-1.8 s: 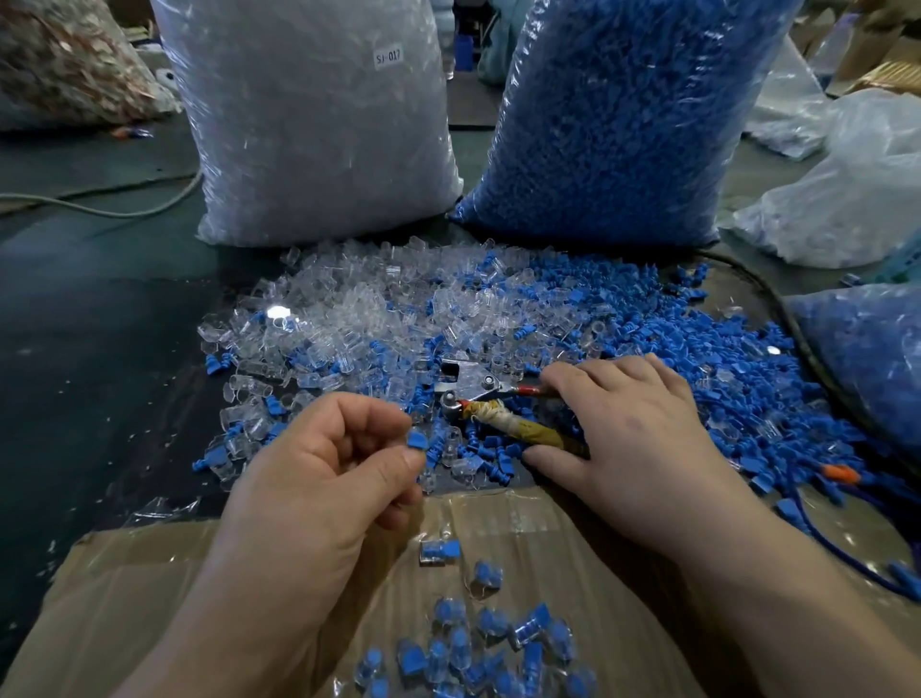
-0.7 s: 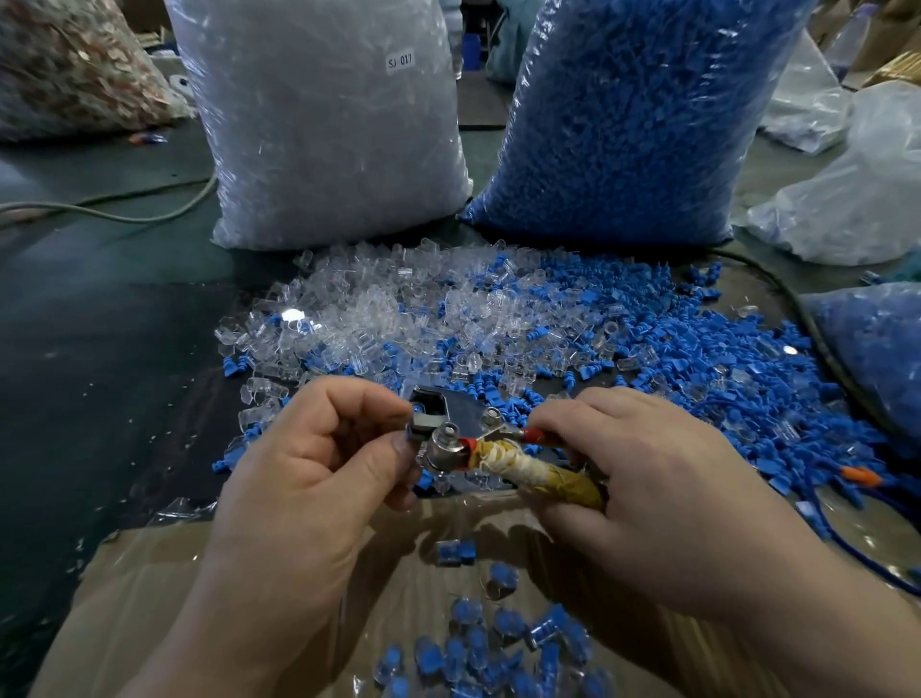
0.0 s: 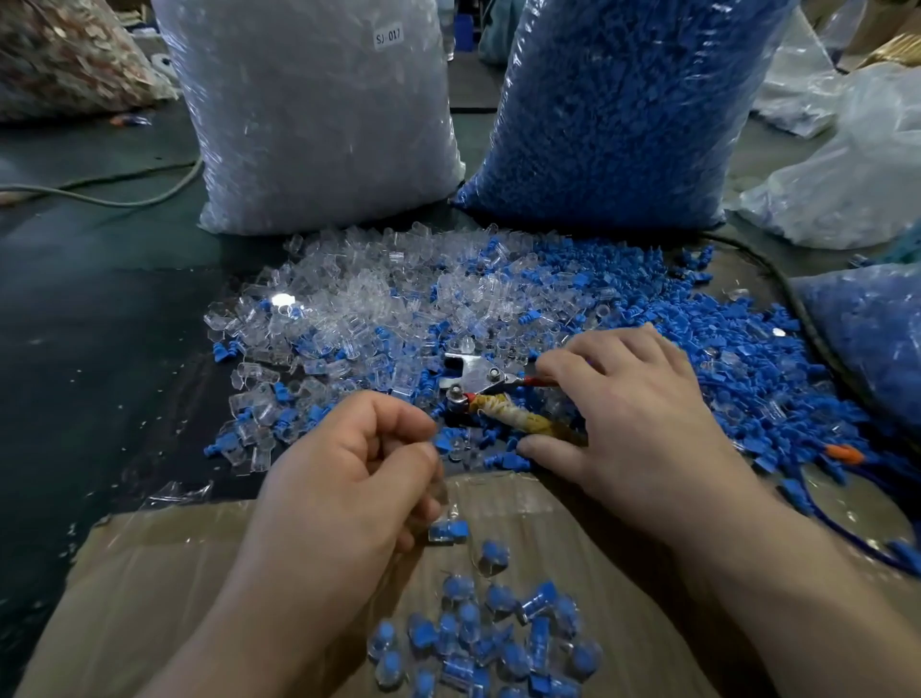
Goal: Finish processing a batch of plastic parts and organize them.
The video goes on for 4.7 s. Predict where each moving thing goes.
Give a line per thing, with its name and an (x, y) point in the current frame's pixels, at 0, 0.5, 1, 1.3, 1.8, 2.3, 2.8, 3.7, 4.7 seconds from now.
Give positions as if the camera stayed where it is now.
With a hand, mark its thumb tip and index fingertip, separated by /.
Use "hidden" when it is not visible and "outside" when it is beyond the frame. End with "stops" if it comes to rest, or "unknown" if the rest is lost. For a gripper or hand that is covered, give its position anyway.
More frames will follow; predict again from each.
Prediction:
clear plastic housing: hidden hidden hidden hidden hidden (399, 419) (447, 448) (435, 436) (419, 437)
left hand: (426, 445)/(442, 420) (428, 402)/(444, 427) (417, 449)/(425, 441) (463, 536)/(450, 528) (484, 492)/(460, 447) (400, 425)/(396, 443) (435, 459)/(445, 449) (419, 447)/(440, 448) (403, 440)/(420, 454)
right hand: (506, 436)/(522, 364) (473, 447)/(482, 458) (507, 432)/(529, 464) (439, 459)/(462, 429) (453, 429)/(454, 449) (430, 475)/(434, 476) (436, 503)/(442, 504) (446, 468)/(446, 438) (421, 503)/(426, 481)

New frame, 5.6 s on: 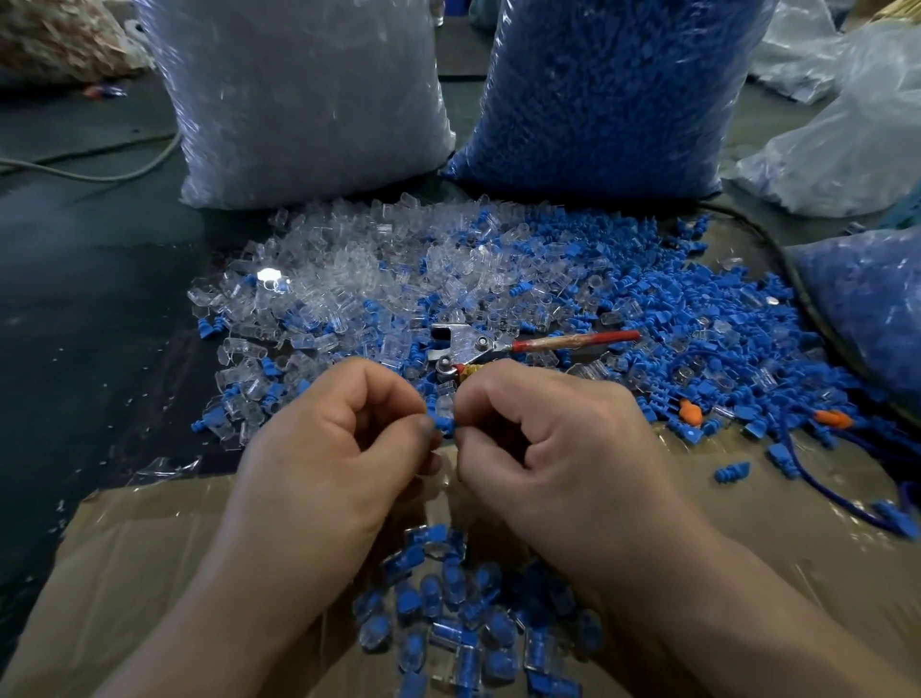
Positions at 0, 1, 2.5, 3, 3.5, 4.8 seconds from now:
pliers with red and yellow taped handles: (504, 355) (504, 355) (480, 387) (487, 387) (509, 359) (507, 340)
clear plastic housing: (430, 422) (422, 414) (372, 386) (377, 380) (417, 411) hidden
blue plastic insert: (443, 425) (431, 409) (375, 374) (379, 367) (426, 408) hidden
left hand: (430, 424)/(431, 403) (431, 423)/(421, 396) (363, 402)/(365, 381) (393, 392)/(370, 373) (412, 416)/(423, 393) (467, 514)/(467, 507)
right hand: (453, 432)/(454, 441) (489, 422)/(476, 317) (522, 460)/(504, 347) (543, 444)/(514, 366) (518, 394)/(541, 320) (432, 438)/(462, 399)

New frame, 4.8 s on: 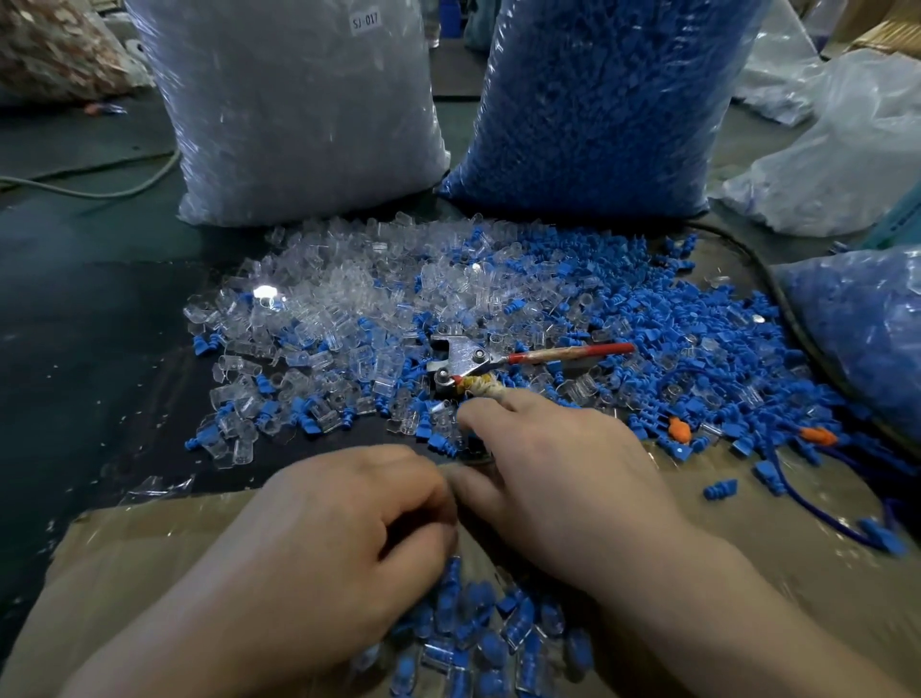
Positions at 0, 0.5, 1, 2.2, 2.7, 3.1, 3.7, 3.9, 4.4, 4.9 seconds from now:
clear plastic housing: hidden hidden hidden (419, 426) (403, 415) (408, 416) (431, 426) (426, 428) (400, 421) (394, 414)
blue plastic insert: hidden hidden hidden hidden (445, 412) (424, 420) (433, 435) (431, 432) (410, 418) (404, 411)
left hand: (456, 534)/(457, 526) (436, 460)/(433, 432) (444, 456)/(435, 441) (423, 439)/(407, 433) (429, 438)/(416, 402) (436, 449)/(412, 393) (438, 464)/(440, 413) (441, 455)/(430, 417) (402, 433)/(404, 406) (398, 435)/(402, 399)
right hand: (423, 457)/(453, 418) (424, 431)/(448, 423) (442, 442)/(455, 443) (447, 408)/(459, 418) (444, 413)/(449, 419) (429, 418)/(431, 430) (440, 428)/(435, 428) (436, 433)/(427, 431) (489, 417)/(513, 335) (509, 413)/(510, 348)

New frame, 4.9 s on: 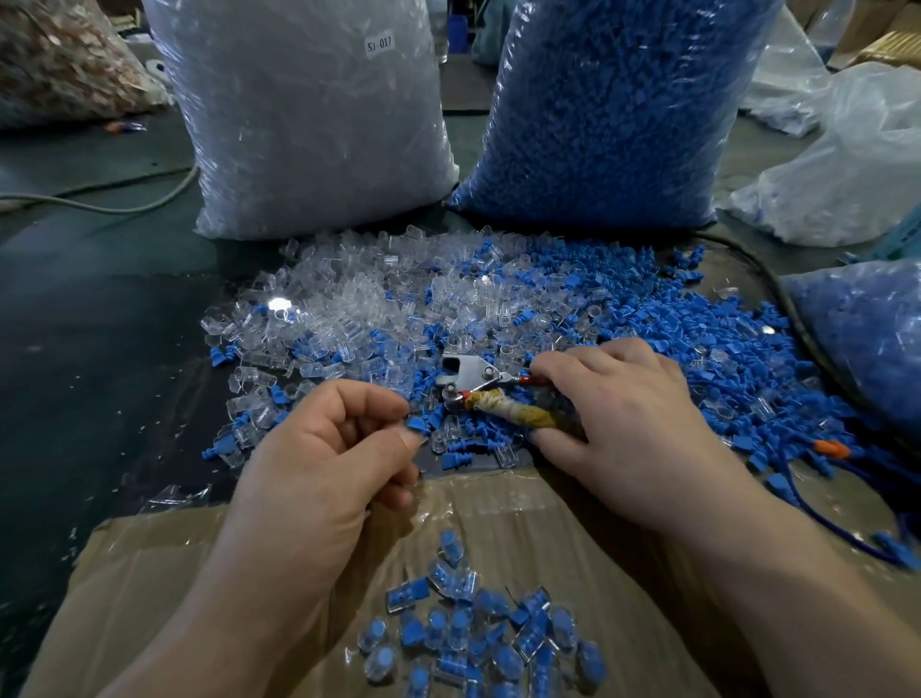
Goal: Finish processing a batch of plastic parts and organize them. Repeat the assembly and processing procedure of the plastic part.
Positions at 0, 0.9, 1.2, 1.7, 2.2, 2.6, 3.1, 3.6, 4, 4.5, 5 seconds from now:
pliers with red and yellow taped handles: (504, 397) (478, 436) (480, 439) (507, 397) (504, 389) stops
clear plastic housing: (407, 427) (386, 421) (388, 424) (408, 437) (440, 445) (434, 441) (463, 471) hidden hidden hidden hidden
blue plastic insert: (417, 425) (389, 418) (391, 421) (417, 433) (446, 441) (457, 453) (474, 471) hidden hidden hidden hidden
clear plastic housing: hidden hidden hidden hidden hidden hidden hidden hidden hidden (399, 421) (446, 467)
left hand: (412, 448)/(415, 413) (382, 439)/(377, 403) (389, 432)/(383, 406) (396, 449)/(408, 430) (440, 451)/(448, 426) (420, 416)/(419, 483) (469, 477)/(470, 475) (459, 483)/(438, 490) (440, 462)/(440, 421) (389, 433)/(400, 420) (429, 485)/(439, 459)
right hand: (519, 425)/(520, 361) (517, 490)/(485, 399) (511, 490)/(480, 417) (520, 431)/(535, 371) (449, 450)/(463, 458) (448, 443)/(455, 446) (482, 481)/(510, 523) (419, 474)/(457, 403) (447, 453)/(450, 442) (472, 461)/(480, 463) (474, 442)/(474, 458)

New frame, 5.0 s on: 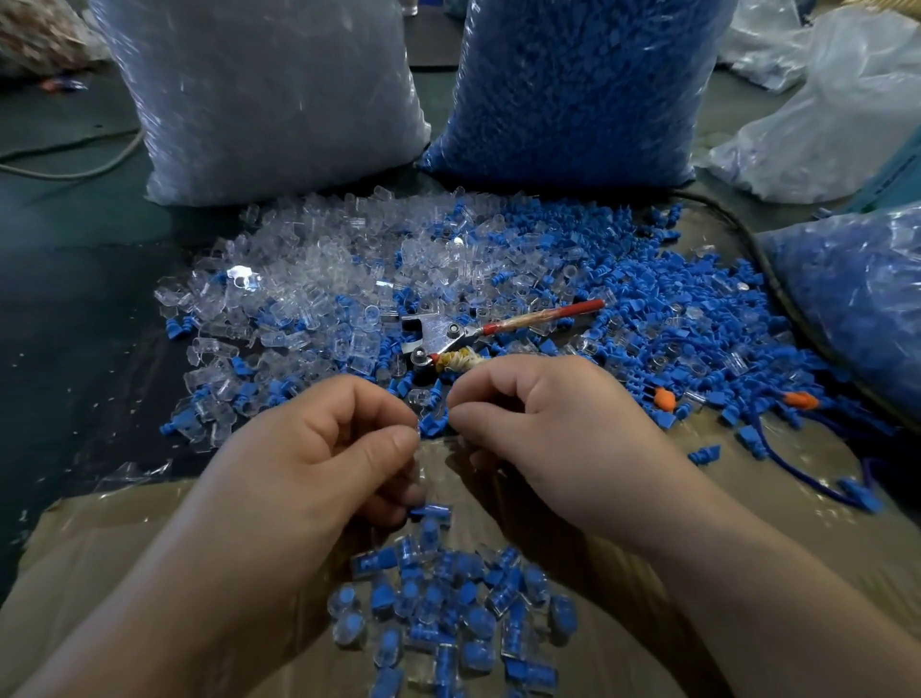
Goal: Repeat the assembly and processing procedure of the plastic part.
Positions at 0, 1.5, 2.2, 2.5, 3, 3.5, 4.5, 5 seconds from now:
pliers with red and yellow taped handles: (475, 347) (475, 347) (475, 347) (475, 347) (464, 356) (437, 387) (471, 372) (470, 332)
clear plastic housing: (419, 430) (424, 407) (407, 406) (395, 403) (375, 389) (357, 381) (394, 416) (404, 410)
blue plastic insert: (433, 425) (436, 412) (412, 409) (404, 404) (382, 382) (358, 372) (400, 411) (410, 404)
left hand: (400, 448)/(412, 424) (420, 427)/(439, 396) (420, 421)/(407, 402) (390, 412)/(396, 392) (365, 395)/(377, 386) (343, 390)/(350, 370) (386, 417)/(395, 399) (398, 401)/(402, 384)
right hand: (448, 406)/(448, 421) (432, 423)/(411, 390) (420, 419)/(410, 411) (479, 382)/(495, 287) (476, 385)/(483, 329) (471, 437)/(453, 357) (465, 407)/(489, 331) (419, 400)/(432, 409)

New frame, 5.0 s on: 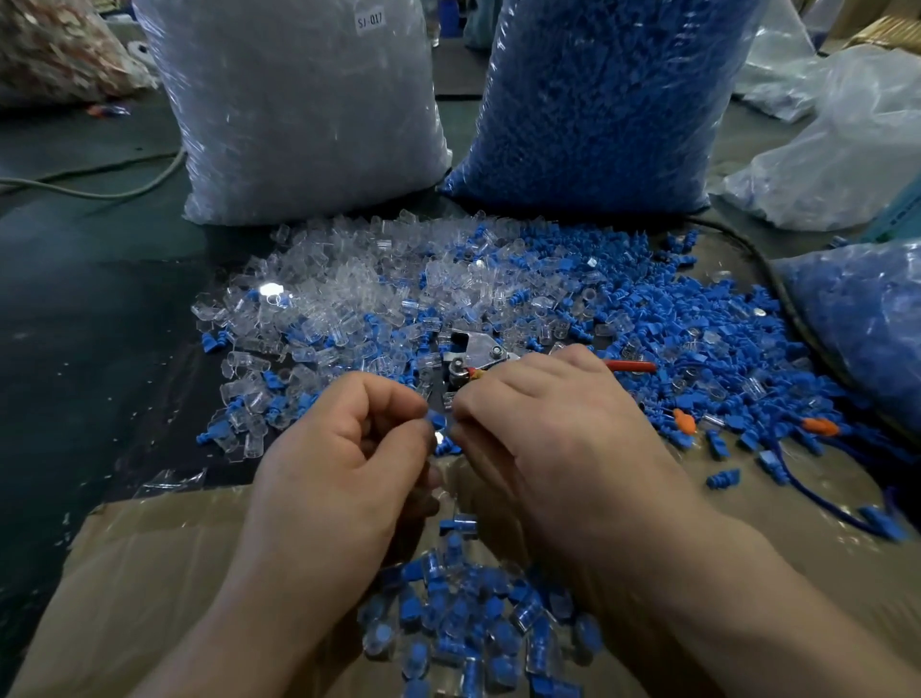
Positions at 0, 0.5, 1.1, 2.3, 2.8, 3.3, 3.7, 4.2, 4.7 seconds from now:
clear plastic housing: hidden hidden hidden (398, 404) (426, 417) (429, 414) (436, 420) (427, 422) (411, 422)
blue plastic insert: hidden hidden hidden hidden (443, 415) (451, 404) (445, 417) (430, 417) (420, 417)
left hand: (425, 418)/(431, 401) (414, 403)/(419, 444) (446, 502)/(452, 482) (408, 429)/(407, 393) (438, 443)/(430, 404) (428, 444)/(434, 399) (433, 444)/(445, 411) (440, 437)/(440, 397) (412, 435)/(424, 414)
right hand: (448, 417)/(457, 425) (451, 417)/(462, 444) (445, 486)/(450, 486) (458, 381)/(475, 408) (453, 402)/(441, 419) (468, 385)/(456, 397) (451, 411)/(441, 416) (446, 437)/(439, 423) (485, 415)/(501, 336)

